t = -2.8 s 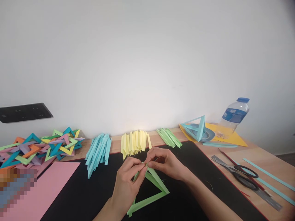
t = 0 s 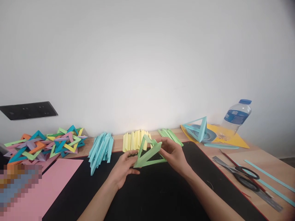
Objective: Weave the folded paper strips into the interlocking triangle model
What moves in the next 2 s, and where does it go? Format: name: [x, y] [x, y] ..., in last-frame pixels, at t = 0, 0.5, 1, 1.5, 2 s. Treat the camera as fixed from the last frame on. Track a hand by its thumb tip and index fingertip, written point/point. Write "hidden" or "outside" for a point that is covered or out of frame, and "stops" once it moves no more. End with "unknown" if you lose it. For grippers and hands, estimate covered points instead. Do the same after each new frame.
green paper tetrahedron frame: [149, 153] [152, 185] [153, 188] [157, 188] [161, 187]
left hand: [139, 155]/[139, 152] [146, 166]/[142, 158] [156, 181]/[158, 171] [156, 179]/[158, 172] [158, 179]/[158, 167]
right hand: [156, 147]/[155, 142] [152, 168]/[148, 165] [151, 172]/[147, 171] [154, 174]/[151, 168] [156, 174]/[153, 168]

